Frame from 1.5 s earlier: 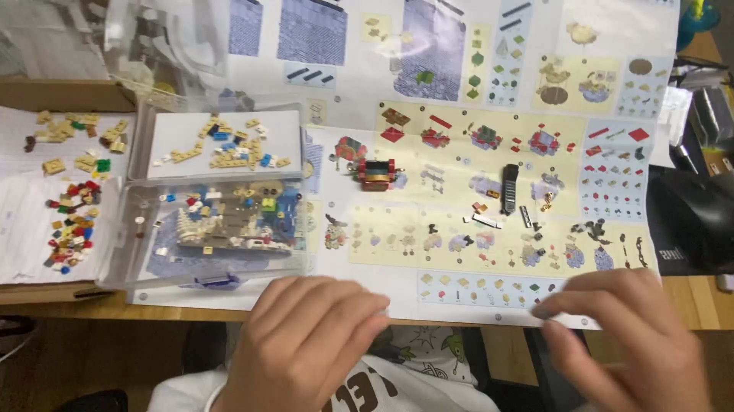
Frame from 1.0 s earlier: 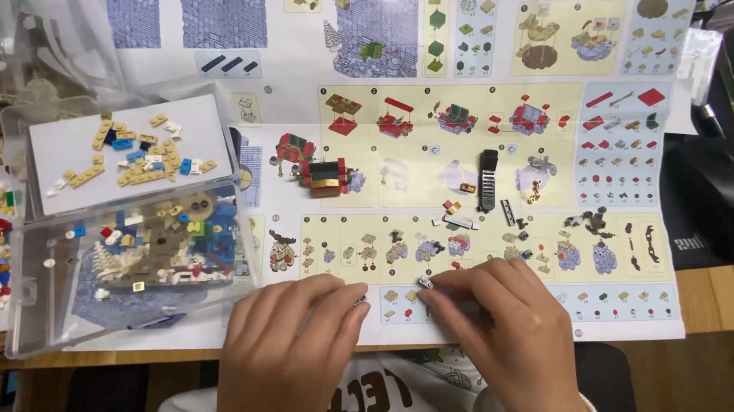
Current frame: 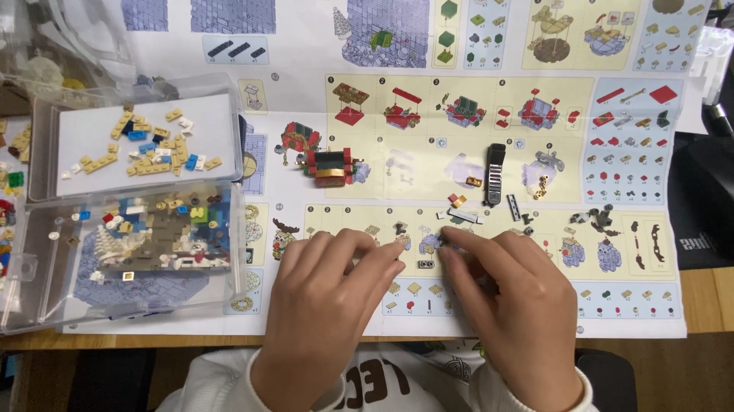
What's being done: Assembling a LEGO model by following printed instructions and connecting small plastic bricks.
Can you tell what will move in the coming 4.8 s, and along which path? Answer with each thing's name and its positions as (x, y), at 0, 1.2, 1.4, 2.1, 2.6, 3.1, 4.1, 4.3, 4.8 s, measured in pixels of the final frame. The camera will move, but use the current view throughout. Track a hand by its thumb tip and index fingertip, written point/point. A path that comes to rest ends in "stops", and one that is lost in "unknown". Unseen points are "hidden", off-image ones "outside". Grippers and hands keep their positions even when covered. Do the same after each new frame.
small gray brick assembly: hidden (433, 254) (430, 252) (435, 259) (435, 260) (437, 262) (430, 280) (430, 282) (430, 274)
left hand: (397, 265)/(398, 245) (425, 260)/(422, 246) (423, 257)/(420, 240) (432, 265)/(419, 259) (429, 263)/(420, 257) (428, 262)/(419, 261) (421, 273)/(412, 275) (423, 271)/(418, 271) (426, 275)/(422, 266)
right hand: (448, 253)/(447, 233) (457, 270)/(456, 262) (458, 267)/(455, 262) (452, 268)/(451, 263) (446, 269)/(447, 262) (449, 273)/(440, 245) (436, 293)/(440, 270) (432, 295)/(447, 275) (438, 284)/(435, 279)

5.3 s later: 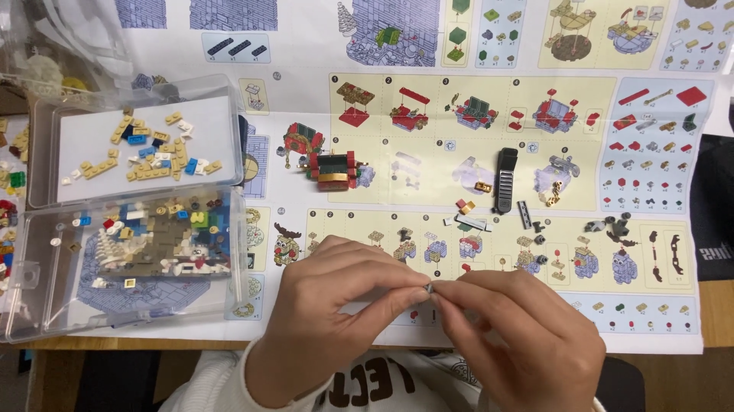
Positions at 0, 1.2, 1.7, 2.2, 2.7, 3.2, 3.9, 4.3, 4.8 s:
small gray brick assembly: (430, 288) (427, 298) (429, 287) (431, 295) (434, 288) (437, 281) (480, 293) (553, 290) (577, 274)
left hand: (423, 290)/(423, 287) (421, 302)/(424, 298) (426, 296)/(427, 265) (427, 298)/(432, 286) (432, 304)/(441, 289) (428, 283)/(435, 266) (431, 278)/(430, 264) (473, 264)/(480, 245) (528, 249)/(547, 253)
right hand: (441, 295)/(440, 287) (439, 302)/(437, 297) (449, 288)/(443, 297) (448, 291)/(434, 294) (451, 295)/(437, 302) (445, 293)/(439, 292) (481, 301)/(477, 290) (551, 296)/(556, 284) (582, 284)/(579, 269)

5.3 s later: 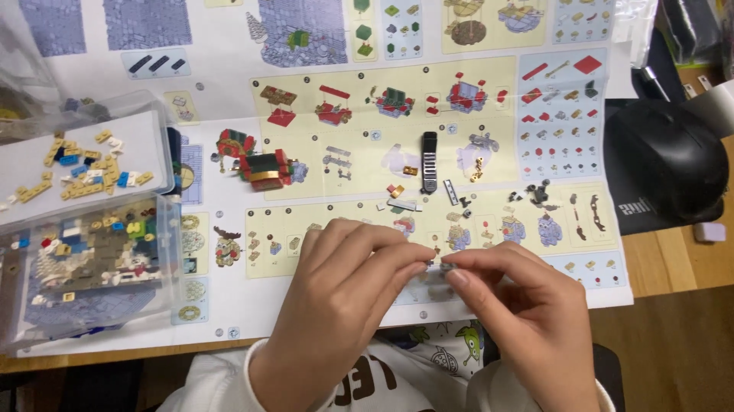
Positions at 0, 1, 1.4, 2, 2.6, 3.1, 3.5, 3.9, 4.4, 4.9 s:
small gray brick assembly: (445, 267) hidden hidden hidden (323, 259) (341, 267) (344, 272) (343, 276) hidden hidden
tiny dark gray brick: (341, 223) (341, 223) (341, 223) (342, 224) (353, 265) (356, 274) hidden hidden hidden hidden
left hand: (419, 263)/(425, 252) (324, 289)/(333, 284) (329, 304)/(329, 295) (296, 282)/(299, 271) (315, 263)/(320, 252) (327, 269)/(333, 257) (332, 274)/(334, 260) (327, 275)/(337, 265) (361, 280)/(369, 271) (310, 265)/(323, 256)
right hand: (456, 277)/(446, 266) (355, 308)/(356, 282) (354, 308)/(349, 302) (346, 237)/(343, 217) (358, 267)/(358, 256) (361, 274)/(363, 261) (363, 277)/(365, 261) (363, 277)/(362, 266) (370, 205)/(370, 202) (540, 312)/(530, 334)

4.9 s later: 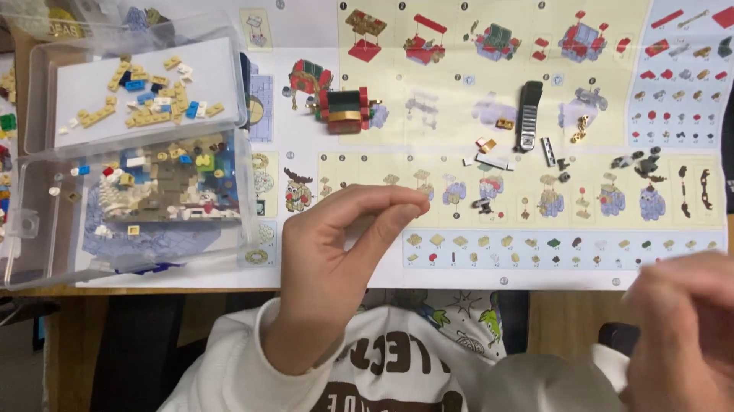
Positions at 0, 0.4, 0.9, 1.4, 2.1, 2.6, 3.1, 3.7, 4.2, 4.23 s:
small gray brick assembly: hidden hidden hidden hidden (457, 124) (468, 173) (464, 223) (443, 200) (453, 215) (452, 215)
left hand: (410, 209)/(420, 201) (413, 211)/(424, 199) (416, 212)/(431, 203) (437, 98)/(455, 69) (441, 124)/(437, 118) (447, 167)/(437, 156) (459, 224)/(457, 181) (439, 207)/(440, 161) (440, 216)/(444, 171) (439, 216)/(444, 171)
right hand: (647, 286)/(633, 308) (426, 310)/(413, 304) (384, 382)/(374, 365) (458, 112)/(463, 46) (462, 137)/(462, 108) (459, 171)/(466, 151) (460, 227)/(478, 202) (484, 217)/(484, 188) (467, 222)/(470, 199) (466, 222)/(469, 200)

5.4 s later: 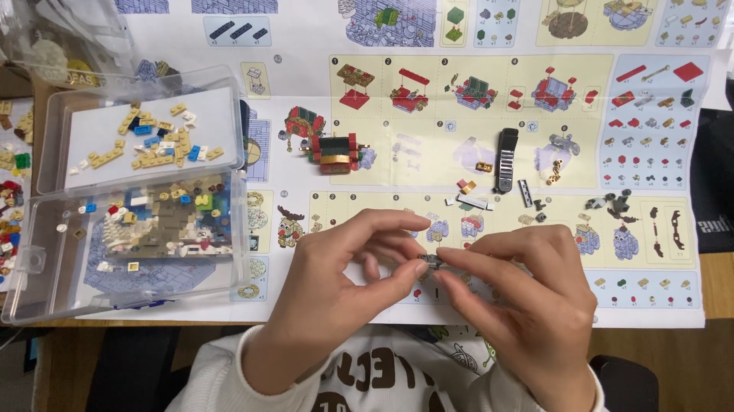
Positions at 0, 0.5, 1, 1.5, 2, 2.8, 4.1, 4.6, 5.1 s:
small gray brick assembly: (431, 261) (426, 261) (422, 261) (420, 263) (420, 271) (469, 252) (470, 242) stops
left hand: (422, 270)/(427, 229) (420, 271)/(427, 227) (420, 272)/(426, 229) (418, 271)/(417, 230) (419, 274)/(413, 223) (412, 257)/(410, 212) (420, 229)/(424, 216) (397, 222)/(404, 204) (356, 233)/(365, 212)
right hand: (441, 267)/(448, 252) (435, 267)/(445, 257) (431, 268)/(439, 258) (425, 270)/(435, 254) (421, 272)/(428, 265) (460, 262)/(471, 242) (460, 252)/(468, 233) (504, 251)/(509, 232) (564, 234)/(555, 224)

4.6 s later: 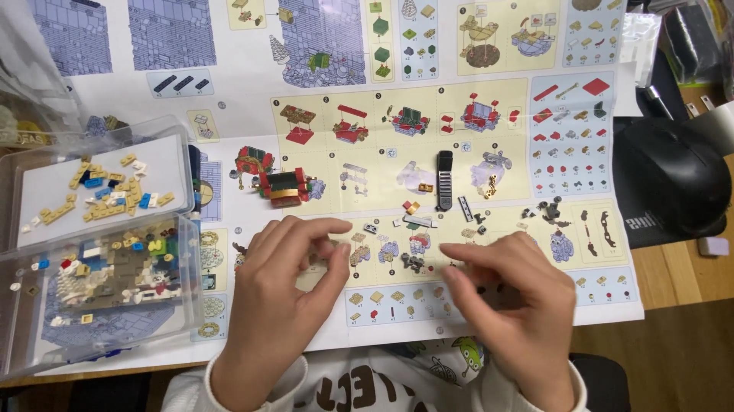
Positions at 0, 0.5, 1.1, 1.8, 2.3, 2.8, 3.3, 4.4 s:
left hand: (343, 248)/(347, 231) (306, 262)/(311, 242) (316, 276)/(342, 275) (333, 279)/(358, 281) (338, 277)/(360, 277) (340, 272)/(363, 273) (331, 275)/(357, 274) (334, 274)/(358, 269)
right hand: (444, 266)/(446, 248) (502, 244)/(493, 235) (469, 250)/(450, 225) (498, 241)/(484, 207) (642, 297)/(642, 283) (529, 375)/(522, 367) (539, 270)/(520, 262) (485, 247)/(481, 243)

